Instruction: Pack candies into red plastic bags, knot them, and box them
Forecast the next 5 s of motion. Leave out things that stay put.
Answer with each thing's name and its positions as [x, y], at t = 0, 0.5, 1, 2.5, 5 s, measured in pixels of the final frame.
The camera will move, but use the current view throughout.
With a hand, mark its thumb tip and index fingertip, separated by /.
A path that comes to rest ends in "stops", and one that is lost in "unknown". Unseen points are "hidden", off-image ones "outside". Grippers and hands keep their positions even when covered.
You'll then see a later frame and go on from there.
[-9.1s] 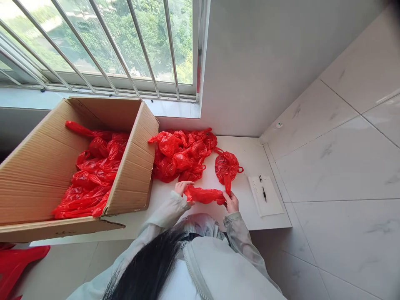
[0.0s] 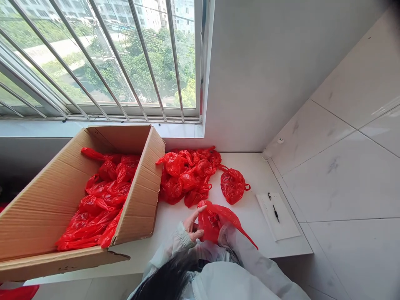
red plastic bag of candies: [216, 222] [215, 220] [218, 221] [214, 221] [207, 236]
left hand: [206, 233]/[211, 214] [201, 225]/[205, 206] [202, 230]/[197, 209] [195, 234]/[193, 239] [215, 231]/[214, 241]

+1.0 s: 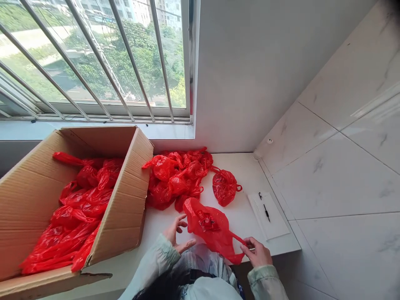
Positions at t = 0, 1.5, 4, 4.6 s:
red plastic bag of candies: [209, 227] [206, 227] [198, 245] [201, 242]
left hand: [191, 240]/[187, 218] [184, 246]/[182, 251] [205, 241]/[204, 252] [196, 232]/[198, 239]
right hand: [241, 244]/[242, 245] [234, 227]/[235, 229] [206, 225]/[195, 232] [210, 230]/[205, 234]

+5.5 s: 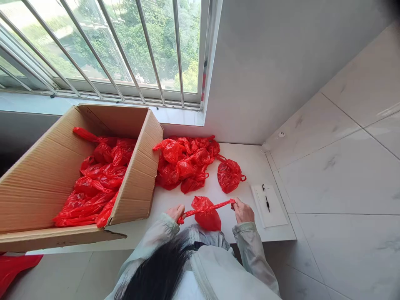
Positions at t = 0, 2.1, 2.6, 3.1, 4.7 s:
red plastic bag of candies: [206, 215] [94, 189] stops
red plastic bag of candies: [229, 175] [229, 175] [229, 175] [229, 175] [203, 203]
right hand: [233, 203]/[230, 207] [218, 226]/[214, 226] [235, 195]/[235, 188] [223, 194]/[223, 190] [217, 205]/[215, 203]

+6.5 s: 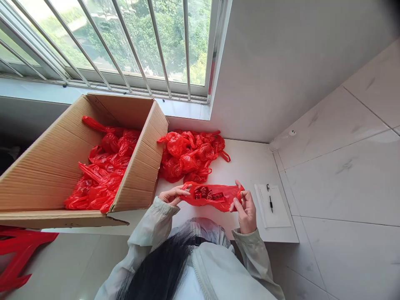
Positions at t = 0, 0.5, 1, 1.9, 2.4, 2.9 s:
red plastic bag of candies: [211, 196] [211, 204] [209, 200] hidden hidden [212, 200]
left hand: [184, 195]/[189, 196] [190, 214]/[192, 217] [188, 202]/[192, 193] unknown
right hand: [235, 197]/[238, 201] [230, 210]/[230, 200] [230, 206]/[232, 191] unknown

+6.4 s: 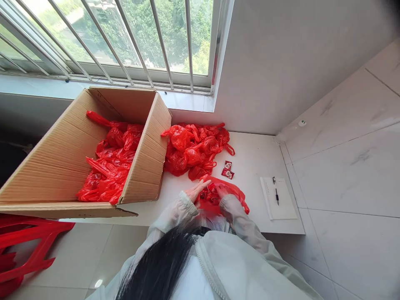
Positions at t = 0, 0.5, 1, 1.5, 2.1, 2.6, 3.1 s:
left hand: [199, 203]/[211, 181] [198, 204]/[208, 179] [197, 202]/[208, 181] [193, 203]/[207, 187] [193, 201]/[208, 183] [194, 211]/[185, 171] [198, 195]/[199, 185]

